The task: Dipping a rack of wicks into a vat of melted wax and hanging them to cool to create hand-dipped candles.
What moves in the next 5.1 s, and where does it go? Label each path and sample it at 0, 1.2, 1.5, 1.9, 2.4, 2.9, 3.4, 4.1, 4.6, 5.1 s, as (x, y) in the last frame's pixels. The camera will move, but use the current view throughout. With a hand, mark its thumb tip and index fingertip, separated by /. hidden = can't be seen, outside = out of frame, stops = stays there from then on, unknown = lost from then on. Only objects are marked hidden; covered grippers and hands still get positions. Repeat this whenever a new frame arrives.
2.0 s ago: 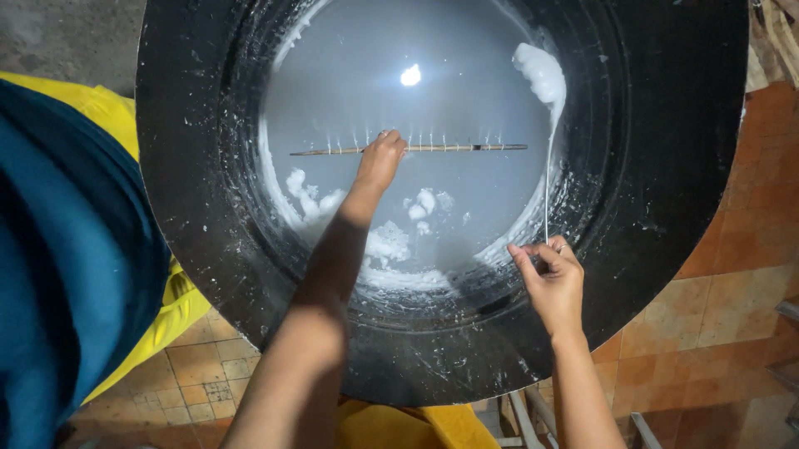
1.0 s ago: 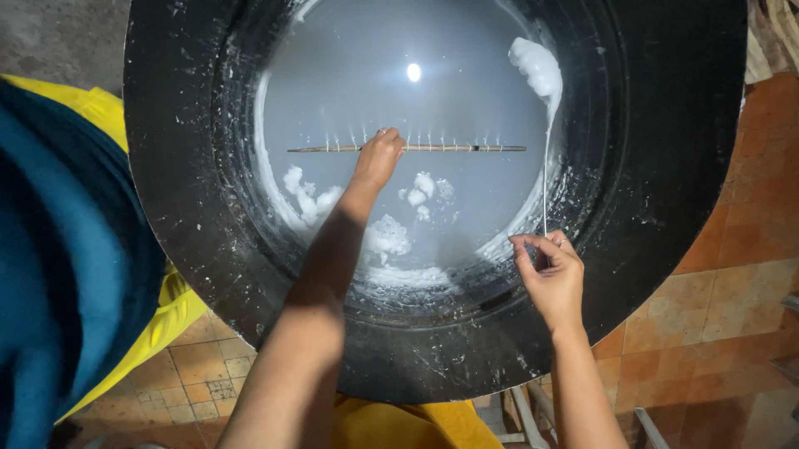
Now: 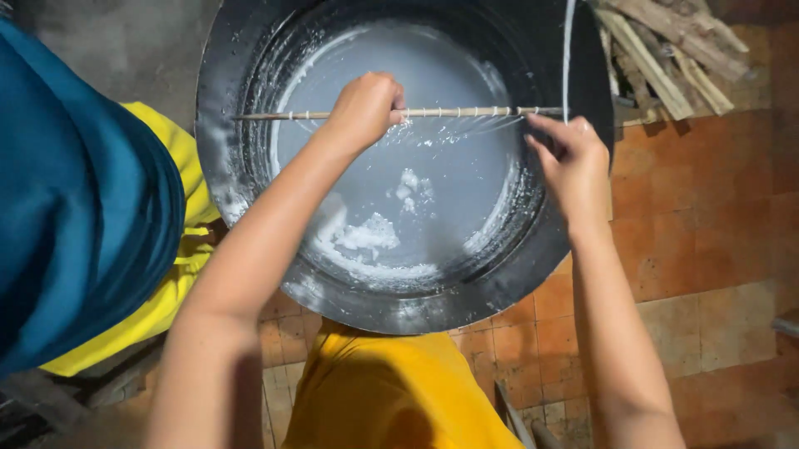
wooden stick with hanging wicks: (407, 114) (389, 145) (392, 103) (392, 69) (386, 27) (392, 5) outside (401, 37) (401, 90) (395, 161)
wax-coated metal ladle: (568, 31) (516, 54) (543, 38) (573, 74) (474, 152) (428, 169) (394, 123) (443, 238) (542, 193) (527, 110)
left hand: (400, 121)/(396, 114) (392, 158)/(384, 146) (390, 113)/(385, 104) (383, 76)/(378, 74) (374, 35)/(371, 31) (384, 36)/(379, 20) (389, 3)/(381, 1) (398, 45)/(393, 37) (388, 96)/(382, 90) (390, 164)/(387, 164)
right hand: (533, 141)/(530, 114) (501, 162)/(506, 140) (510, 161)/(518, 127) (501, 189)/(507, 181) (476, 202)/(478, 191) (441, 200)/(437, 194) (402, 142)/(398, 129) (502, 282)/(459, 257) (523, 289)/(528, 292) (504, 192)/(530, 164)

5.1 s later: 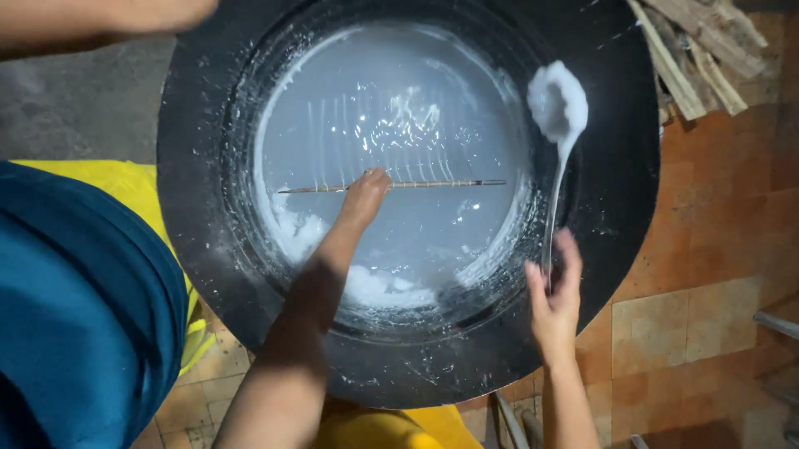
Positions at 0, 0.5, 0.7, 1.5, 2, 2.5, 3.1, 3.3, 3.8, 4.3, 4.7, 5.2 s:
wooden stick with hanging wicks: (393, 186) (393, 190) (393, 189) (388, 170) (408, 154) (437, 239) (442, 298) (438, 284) (439, 275) (425, 292) (431, 299) (429, 264)
wax-coated metal ladle: (561, 168) (531, 117) (528, 114) (551, 115) (605, 61) (747, 83) (781, 140) (732, 112) (707, 106) (701, 129) (691, 142) (644, 157)
left hand: (388, 189)/(384, 189) (389, 193)/(385, 195) (389, 190)/(385, 193) (383, 172)/(380, 171) (401, 154)/(394, 151) (434, 255)/(422, 239) (457, 326)/(442, 309) (470, 335)/(449, 295) (447, 317)/(437, 285) (350, 331)/(344, 296) (396, 355)/(404, 292) (429, 268)/(426, 259)
right hand: (528, 264)/(560, 233) (527, 214)/(527, 189) (523, 209)/(530, 179) (531, 217)/(535, 192) (532, 198)/(540, 174) (625, 265)/(639, 237) (638, 334)/(652, 288) (636, 306)/(648, 275) (632, 299)/(649, 269) (634, 311)/(645, 286) (634, 318)/(641, 290) (592, 323)/(602, 271)

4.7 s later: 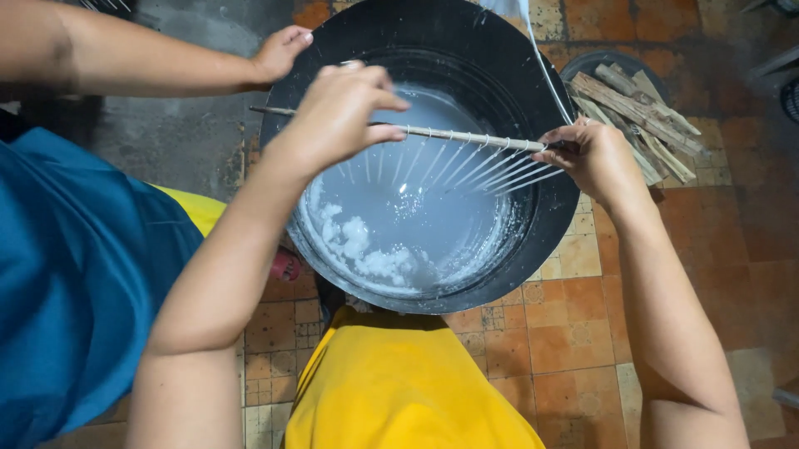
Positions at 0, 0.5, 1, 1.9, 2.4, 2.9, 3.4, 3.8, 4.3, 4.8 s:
wooden stick with hanging wicks: (422, 131) (423, 139) (415, 99) (431, 24) (429, 35) (430, 65) (411, 91) (401, 123) (410, 138) (410, 137)
wax-coated metal ladle: (534, 44) (521, 58) (642, 188) (406, 197) (439, 147) (473, 212) (522, 232) (557, 108) (503, 58) (502, 60)
left hand: (402, 143)/(408, 106) (423, 153)/(422, 145) (408, 106)/(402, 101) (417, 31)/(403, 31) (420, 46)/(412, 41) (426, 74)/(420, 68) (407, 95)/(405, 89) (399, 131)/(395, 123) (405, 145)/(403, 140) (406, 143)/(402, 136)
right hand: (538, 159)/(541, 145) (516, 166)/(519, 138) (680, 315)/(675, 268) (433, 221)/(411, 206) (457, 169)/(439, 148) (505, 232)/(478, 224) (536, 321)/(527, 314) (542, 220)/(539, 208) (492, 153)/(490, 139) (493, 153)/(492, 139)

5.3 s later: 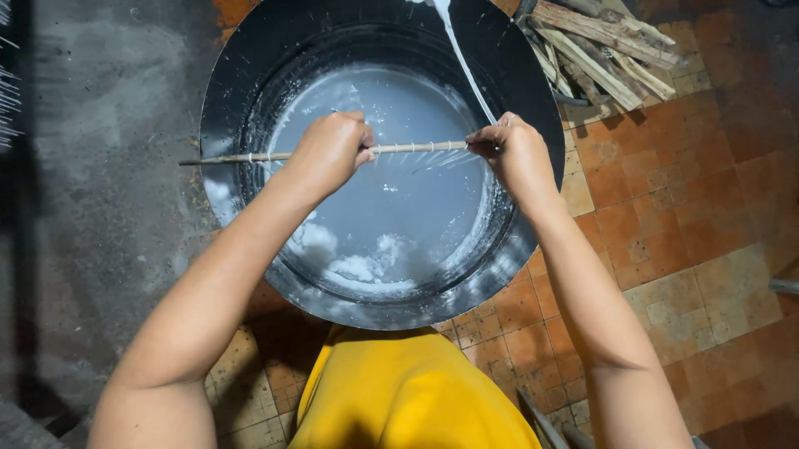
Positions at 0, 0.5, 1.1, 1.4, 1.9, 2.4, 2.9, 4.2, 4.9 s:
wooden stick with hanging wicks: (371, 150) (368, 156) (366, 123) (366, 118) (373, 174) (369, 183) (365, 137) (376, 146) (388, 151)
wax-coated metal ladle: (454, 45) (447, 53) (561, 9) (574, 36) (514, 107) (503, 111) (532, 76) (447, 58) (451, 62)
left hand: (366, 155)/(362, 152) (366, 160)/(363, 155) (361, 131)/(359, 126) (362, 122)/(359, 120) (368, 177)/(367, 178) (365, 184)/(362, 185) (365, 140)/(356, 136) (376, 159)/(370, 149) (389, 165)/(374, 139)
right hand: (472, 146)/(469, 141) (472, 150)/(468, 148) (524, 112)/(514, 109) (542, 142)/(535, 119) (482, 197)/(491, 196) (487, 199)/(493, 182) (508, 176)/(507, 160) (456, 148)/(455, 126) (464, 152)/(465, 139)

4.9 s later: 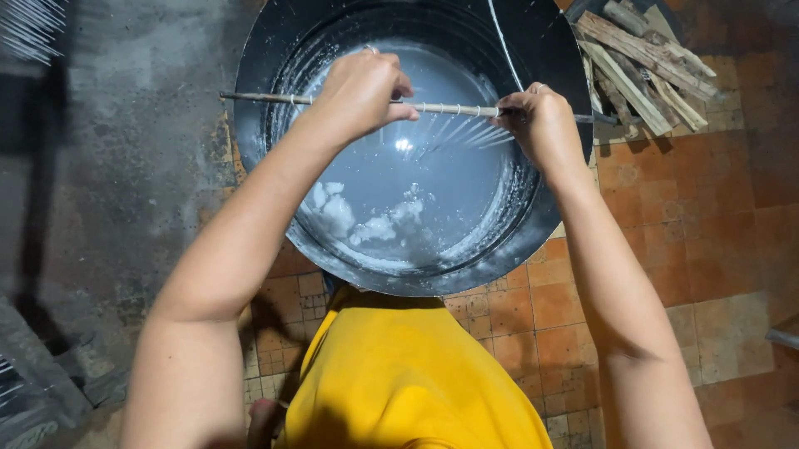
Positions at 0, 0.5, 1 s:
wooden stick with hanging wicks: (418, 107) (421, 114) (425, 126)
wax-coated metal ladle: (497, 25) (501, 34) (499, 46)
left hand: (417, 121)/(407, 92) (369, 128)/(362, 99) (367, 135)/(371, 110)
right hand: (493, 121)/(497, 109) (496, 128)/(501, 113) (500, 138)/(504, 126)

